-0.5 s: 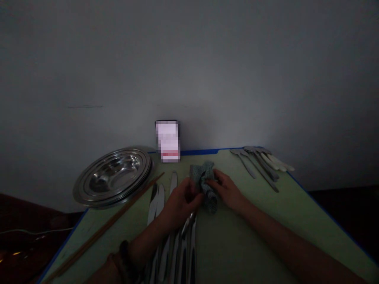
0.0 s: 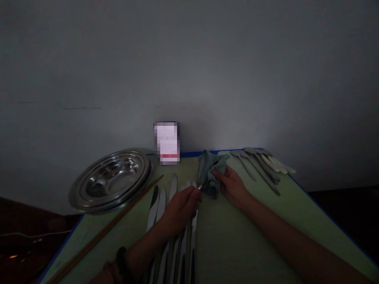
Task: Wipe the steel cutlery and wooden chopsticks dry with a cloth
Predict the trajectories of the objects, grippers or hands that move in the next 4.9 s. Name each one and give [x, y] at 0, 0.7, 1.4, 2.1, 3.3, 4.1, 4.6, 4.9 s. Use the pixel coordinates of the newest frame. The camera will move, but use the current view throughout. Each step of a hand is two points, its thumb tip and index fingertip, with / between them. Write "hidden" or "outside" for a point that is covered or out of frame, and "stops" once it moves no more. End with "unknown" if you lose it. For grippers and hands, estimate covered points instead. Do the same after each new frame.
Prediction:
steel spoon: [200, 189] [205, 192] [203, 188] [203, 186] [200, 182] [209, 188] [224, 157] [203, 178]
green woven cloth: [212, 172] [214, 174] [216, 176] [220, 173] [217, 172] [221, 173] [218, 177] [218, 191]
left hand: [201, 190]/[201, 205] [208, 198]/[203, 216] [199, 192]/[196, 211] [192, 189]/[198, 206] [192, 189]/[191, 205] [205, 200]/[201, 206] [206, 198]/[202, 201] [200, 190]/[197, 182]

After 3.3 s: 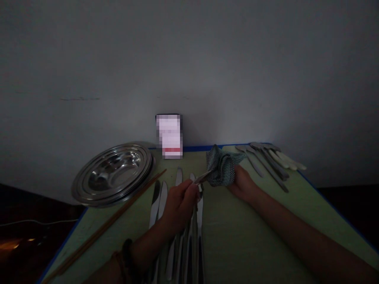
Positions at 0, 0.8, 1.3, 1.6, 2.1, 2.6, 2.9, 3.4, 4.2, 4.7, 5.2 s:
steel spoon: [204, 177] [213, 183] [229, 151] [207, 173] [227, 184] [219, 185] [219, 183] [209, 184] [210, 178] [186, 174] [207, 180]
green woven cloth: [222, 167] [226, 168] [222, 172] [223, 187] [258, 189] [247, 193] [246, 192] [231, 197] [252, 198] [226, 177] [220, 175]
left hand: [195, 184]/[194, 200] [209, 195]/[205, 202] [210, 193]/[205, 196] [204, 186]/[200, 177] [202, 185]/[206, 178] [202, 184]/[203, 176] [204, 185]/[201, 170] [204, 187]/[202, 171] [194, 176]/[195, 171] [190, 175]/[195, 187] [208, 188]/[213, 199]
right hand: [222, 161]/[219, 162] [224, 162]/[220, 164] [221, 167]/[217, 170] [214, 186]/[216, 190] [245, 189]/[252, 196] [232, 191]/[241, 199] [230, 190]/[236, 200] [216, 189]/[224, 196] [235, 195]/[238, 202] [221, 171]/[221, 180] [228, 160]/[218, 168]

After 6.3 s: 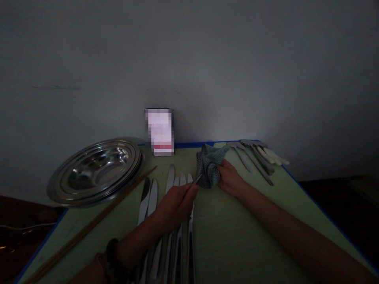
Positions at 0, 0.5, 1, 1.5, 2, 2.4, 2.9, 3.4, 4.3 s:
steel spoon: [197, 181] [199, 181] [199, 176] [204, 184] [201, 184] [199, 177] [201, 182] [201, 184] [188, 173]
left hand: [197, 188]/[192, 205] [197, 187]/[192, 207] [193, 182]/[190, 204] [204, 197]/[201, 211] [202, 194]/[195, 211] [195, 192]/[187, 209] [202, 195]/[200, 208] [198, 203]/[185, 214] [176, 169]/[176, 190]
right hand: [207, 166]/[208, 160] [208, 162]/[207, 157] [209, 163]/[209, 158] [209, 165]/[208, 161] [205, 169]/[203, 165] [213, 157]/[212, 152] [206, 168]/[205, 163] stops

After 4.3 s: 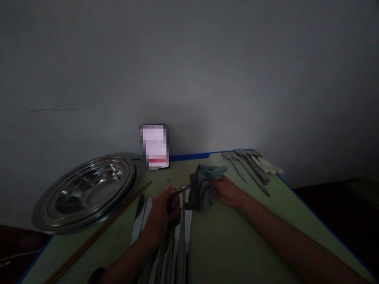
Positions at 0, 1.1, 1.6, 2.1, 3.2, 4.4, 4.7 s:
steel spoon: [184, 189] [188, 192] [187, 192] [191, 191] [198, 190] [198, 170] [191, 195]
green woven cloth: [203, 185] [205, 187] [205, 188] [206, 188] [209, 181] [213, 194] [221, 210]
left hand: [171, 186]/[172, 208] [180, 190]/[174, 214] [179, 190]/[176, 214] [185, 193]/[187, 198] [189, 212]/[199, 214] [187, 193]/[184, 203] [187, 194]/[186, 182]
right hand: [203, 183]/[202, 177] [204, 176]/[201, 175] [204, 176]/[201, 175] [203, 180]/[200, 175] [210, 165]/[205, 167] [201, 182]/[197, 190] [204, 210]/[201, 207]

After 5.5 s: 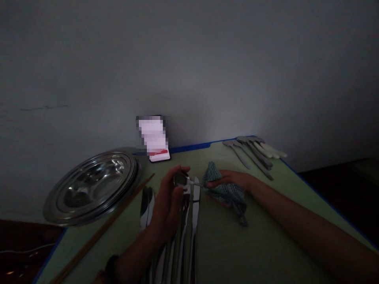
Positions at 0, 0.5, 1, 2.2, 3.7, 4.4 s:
steel spoon: [197, 183] [196, 188] [193, 183] [195, 181] [173, 173] [163, 139]
green woven cloth: [226, 192] [226, 193] [224, 190] [228, 192] [238, 174] [231, 154]
left hand: [179, 186]/[179, 168] [191, 192]/[189, 173] [178, 180]/[175, 168] [176, 180]/[173, 161] [147, 192]/[151, 182] [119, 173]/[118, 111]
right hand: [208, 187]/[208, 191] [209, 192]/[207, 190] [213, 184]/[210, 189] [210, 190]/[213, 195] [213, 176]/[216, 181] [200, 143]/[199, 154]

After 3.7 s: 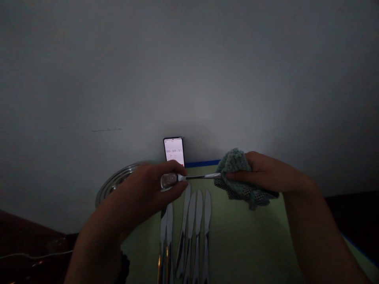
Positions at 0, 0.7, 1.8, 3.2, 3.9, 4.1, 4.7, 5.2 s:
steel spoon: [200, 177] [199, 155] [200, 147] [177, 168] [190, 175] [194, 178] [197, 175] [199, 187]
green woven cloth: [243, 180] [237, 166] [220, 150] [205, 166] [212, 172] [215, 175] [228, 172] [226, 171]
left hand: [187, 186]/[186, 182] [184, 169]/[181, 140] [185, 163]/[184, 180] [178, 172]/[171, 171] [188, 180]/[185, 188] [189, 180]/[183, 193] unknown
right hand: [226, 180]/[228, 186] [219, 158]/[216, 165] [229, 131]/[212, 132] [203, 166]/[198, 161] [208, 177]/[200, 171] [208, 179]/[200, 172] [222, 176]/[214, 174] [218, 174]/[214, 173]

